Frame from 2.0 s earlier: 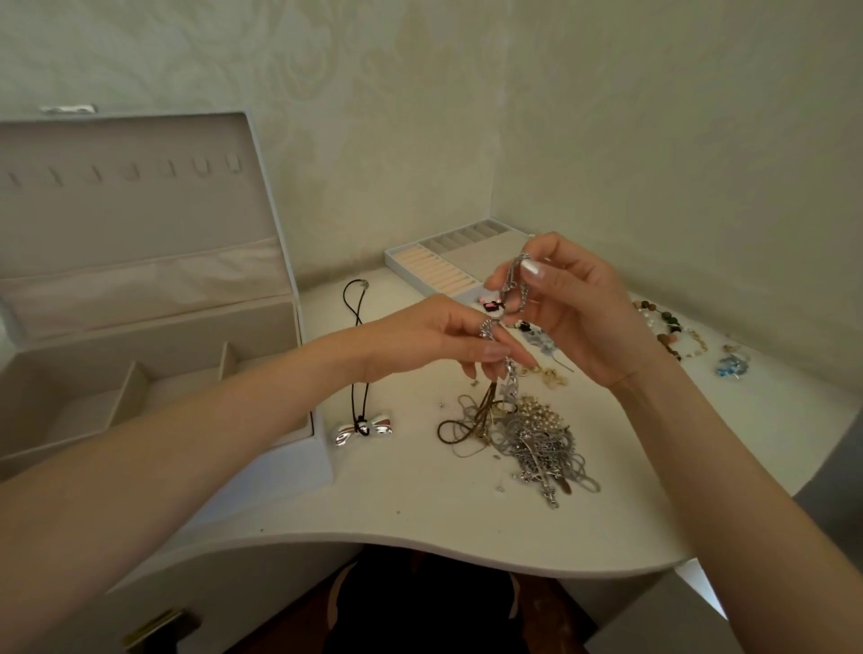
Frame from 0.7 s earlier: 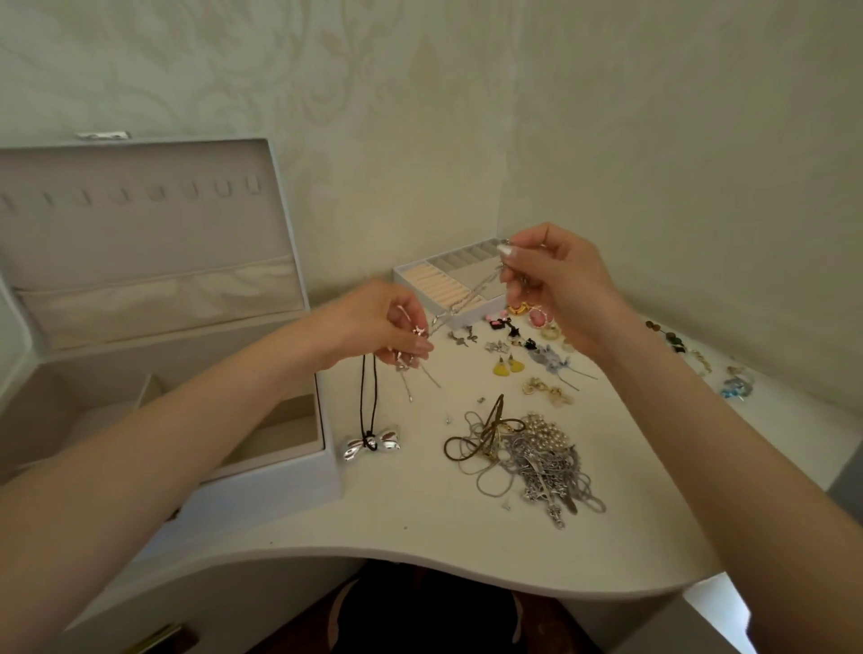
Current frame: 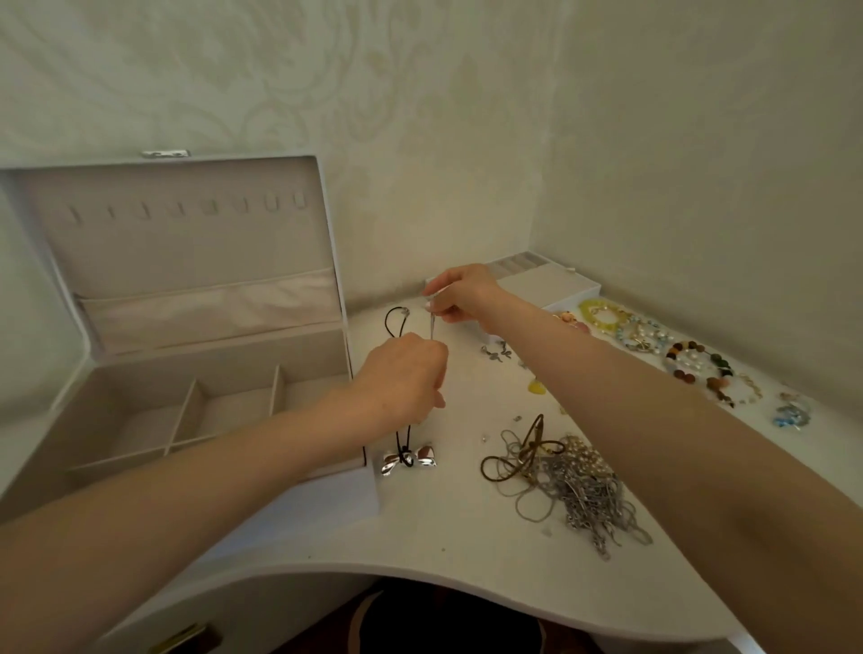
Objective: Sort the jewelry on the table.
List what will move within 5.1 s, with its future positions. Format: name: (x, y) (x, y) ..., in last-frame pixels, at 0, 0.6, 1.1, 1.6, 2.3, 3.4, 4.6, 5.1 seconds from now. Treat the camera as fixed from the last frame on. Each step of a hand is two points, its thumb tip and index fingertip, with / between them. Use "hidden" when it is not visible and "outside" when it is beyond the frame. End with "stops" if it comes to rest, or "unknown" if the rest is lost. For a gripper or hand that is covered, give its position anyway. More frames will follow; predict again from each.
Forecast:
silver chain necklace with charm: (431, 330) (420, 343) (426, 397) stops
brown cord necklace with gold beads: (520, 453) (520, 453) (520, 453) (514, 444) (514, 399) (546, 312) (548, 310) (553, 316)
left hand: (443, 395)/(432, 375) (451, 404)/(443, 392) (479, 348)/(470, 357) (535, 440)/(527, 435) (538, 368)/(539, 384) (534, 314)/(535, 315) (531, 291)/(533, 303) (543, 327)/(539, 310)
right hand: (433, 314)/(428, 299) (415, 322)/(406, 315) (464, 330)/(460, 330) (540, 390)/(529, 387) (542, 384)/(541, 386) (580, 346)/(565, 327) (578, 329)/(563, 309) (560, 321)/(568, 327)

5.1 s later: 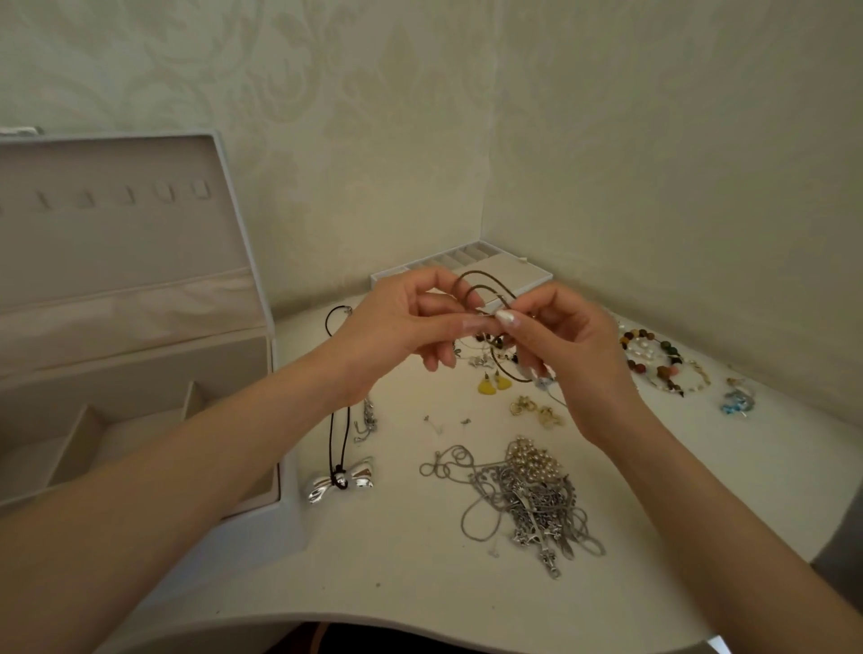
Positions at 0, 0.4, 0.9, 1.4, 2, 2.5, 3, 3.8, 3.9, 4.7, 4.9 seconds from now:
brown cord necklace with gold beads: (492, 313) (505, 334) (466, 277) (438, 268) (451, 326) (454, 320) (443, 319) (440, 286) (441, 279) (449, 250) (448, 239)
left hand: (483, 325)/(477, 306) (462, 283)/(464, 281) (453, 266)/(460, 276) (420, 225)/(420, 218) (446, 245)/(449, 241) (461, 266)/(462, 239) (444, 249)/(453, 228) (442, 255)/(451, 242) (443, 248)/(451, 246) (455, 300)/(457, 309) (449, 279)/(451, 319)
right hand: (500, 318)/(509, 324) (519, 311)/(526, 308) (474, 260)/(468, 229) (463, 287)/(453, 257) (445, 265)/(439, 264) (481, 239)/(486, 250) (479, 255)/(464, 228) (467, 177)/(456, 153) (455, 186)/(441, 153) (466, 126)/(447, 106) (455, 119)/(440, 95)

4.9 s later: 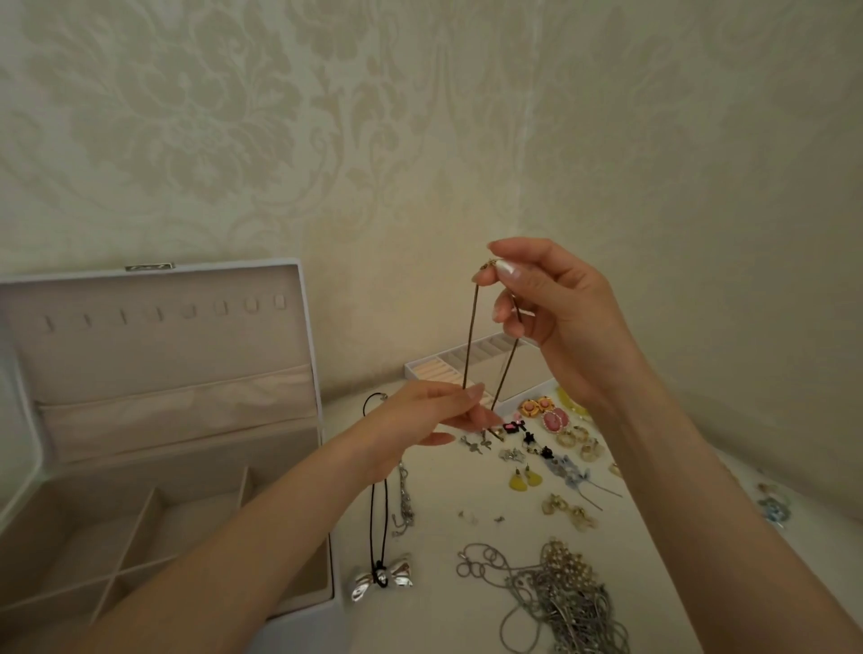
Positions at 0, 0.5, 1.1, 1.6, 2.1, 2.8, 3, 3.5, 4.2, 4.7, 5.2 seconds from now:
brown cord necklace with gold beads: (487, 353) (487, 381) (458, 380) (447, 379) (464, 391) (479, 394) (478, 391) (486, 397) (438, 401) (421, 436) (410, 449)
left hand: (486, 385)/(489, 422) (458, 340)/(474, 387) (413, 311)/(438, 328) (399, 305)/(433, 307) (421, 315)/(432, 345) (413, 351)/(421, 379) (408, 327)/(444, 392) (432, 409)/(437, 410) (421, 429)/(406, 428) (420, 490)/(423, 484) (434, 507)/(425, 495)
right hand: (499, 272)/(487, 252) (517, 316)/(502, 303) (465, 384)/(460, 378) (444, 430)/(456, 422) (499, 377)/(486, 377) (517, 376)/(515, 366) (517, 366)/(514, 367) (546, 353)/(560, 357) (480, 341)/(476, 333) (433, 379)/(423, 380) (413, 397)/(403, 401)

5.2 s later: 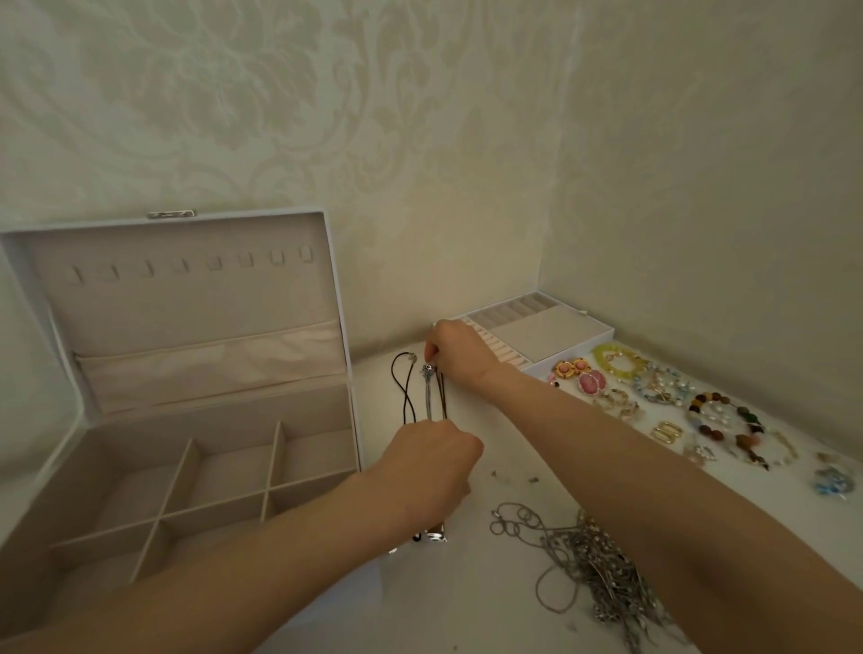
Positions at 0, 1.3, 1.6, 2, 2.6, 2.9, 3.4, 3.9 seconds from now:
brown cord necklace with gold beads: (442, 407) (486, 492) stops
silver cross pendant necklace: (620, 607) (620, 607) (619, 604) (618, 578) (616, 537) (631, 530) (635, 505) (623, 483)
left hand: (466, 466)/(457, 453) (605, 584)/(616, 561) (602, 569)/(606, 554) (606, 551)/(607, 543) (626, 506)/(618, 490) (627, 567)/(632, 531) (636, 554)/(614, 534) (612, 484)/(608, 496)
right hand: (442, 357)/(431, 361) (613, 532)/(622, 527) (615, 595)/(632, 585) (625, 563)/(636, 568) (616, 545)/(630, 547) (635, 517)/(642, 523) (633, 506)/(644, 514) (620, 528)/(612, 485)

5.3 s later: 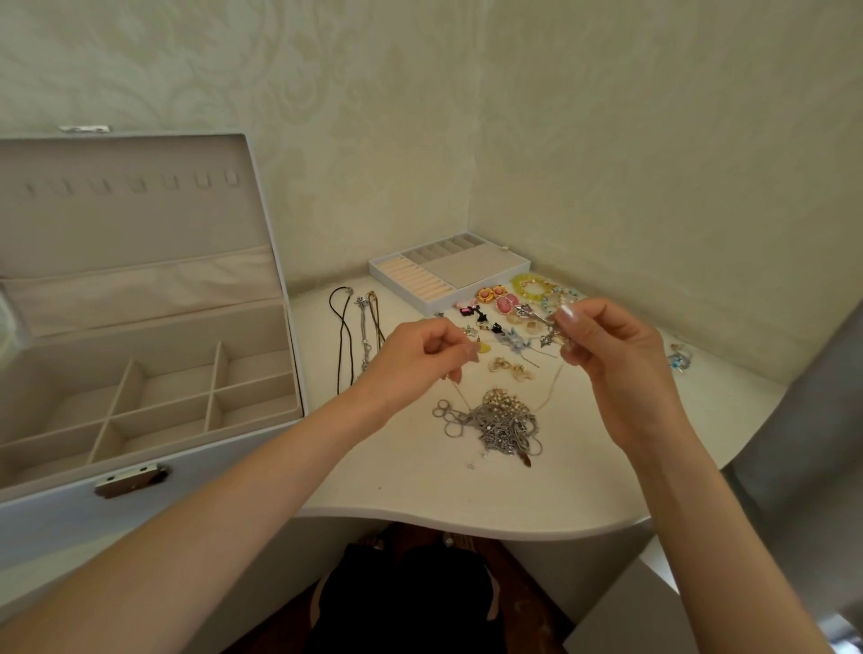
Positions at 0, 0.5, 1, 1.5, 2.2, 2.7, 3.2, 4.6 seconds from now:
silver cross pendant necklace: (545, 325) (532, 324) (539, 314) (533, 306) (528, 314) (516, 322) (518, 320) (508, 355)
left hand: (478, 348)/(478, 357) (508, 341)/(509, 361) (497, 331)/(508, 346) (484, 318)/(488, 341) (480, 326)/(486, 346) (491, 335)/(485, 341) (503, 338)/(490, 333) (478, 311)/(470, 319)
right hand: (565, 310)/(560, 323) (532, 333)/(547, 325) (543, 328)/(551, 332) (539, 327)/(540, 332) (535, 331)/(531, 332) (504, 343)/(506, 329) (507, 336)/(510, 335) (517, 342)/(517, 347)

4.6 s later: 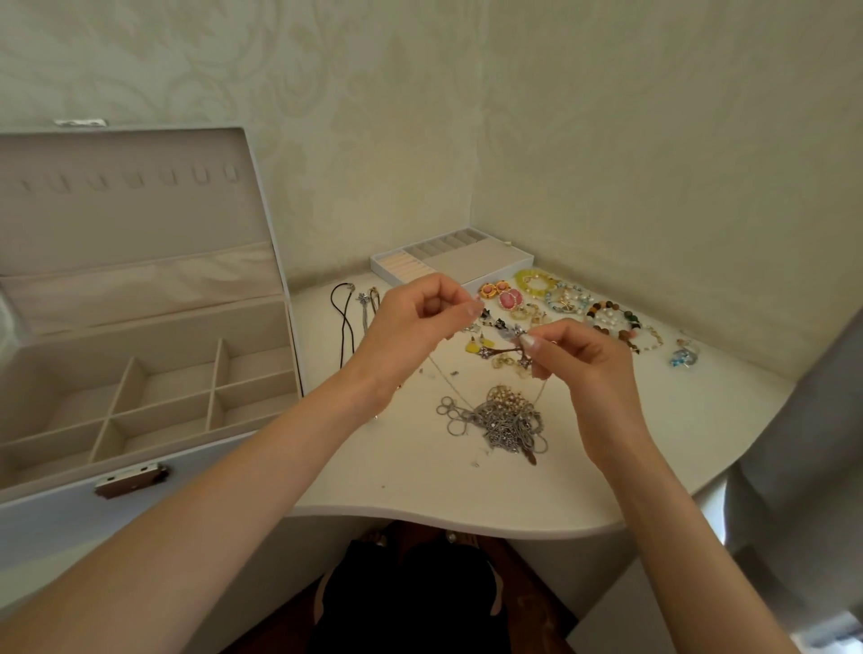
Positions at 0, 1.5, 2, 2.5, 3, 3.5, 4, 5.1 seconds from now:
silver cross pendant necklace: (512, 352) (513, 373) (519, 335) (551, 302) (584, 287) (586, 309) (512, 345) (534, 367)
left hand: (482, 307)/(473, 315) (515, 336)/(509, 341) (490, 343)/(478, 353) (495, 321)/(508, 334) (491, 272)/(513, 292) (488, 270)/(510, 276) (477, 286)/(498, 292) (470, 362)/(458, 358)
right hand: (522, 338)/(522, 343) (504, 359)/(488, 332) (530, 337)/(517, 333) (563, 301)/(560, 297) (593, 288)/(614, 306) (593, 310)/(612, 320) (492, 347)/(490, 353) (512, 383)/(518, 388)

